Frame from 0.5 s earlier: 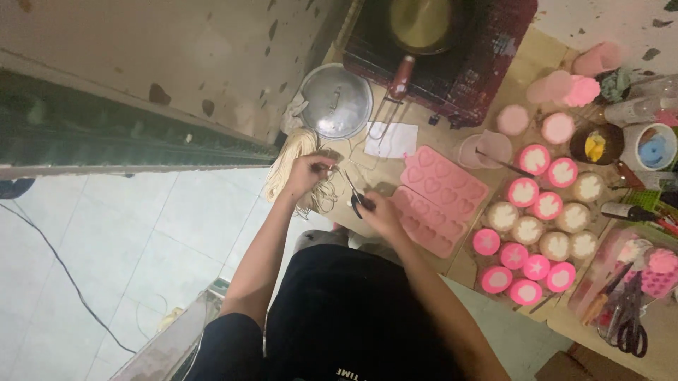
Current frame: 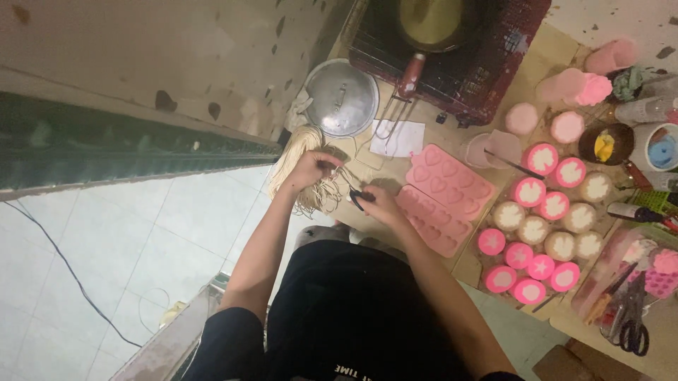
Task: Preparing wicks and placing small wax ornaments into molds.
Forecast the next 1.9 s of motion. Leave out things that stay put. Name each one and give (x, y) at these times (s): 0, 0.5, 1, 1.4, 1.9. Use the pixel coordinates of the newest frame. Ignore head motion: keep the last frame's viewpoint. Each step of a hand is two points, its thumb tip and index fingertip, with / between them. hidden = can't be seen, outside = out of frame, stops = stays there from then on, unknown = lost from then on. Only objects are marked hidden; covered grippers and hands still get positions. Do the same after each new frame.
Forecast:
small black-handled scissors: (353, 192) (353, 193) (376, 211) (391, 221) (353, 201)
left hand: (332, 173)/(341, 165) (333, 177)/(341, 169) (336, 175)/(348, 170) (338, 176)/(336, 174) (320, 169)/(326, 151)
right hand: (357, 199)/(360, 196) (357, 198)/(358, 201) (375, 221)/(381, 224) (389, 232)/(395, 239) (353, 211)/(360, 207)

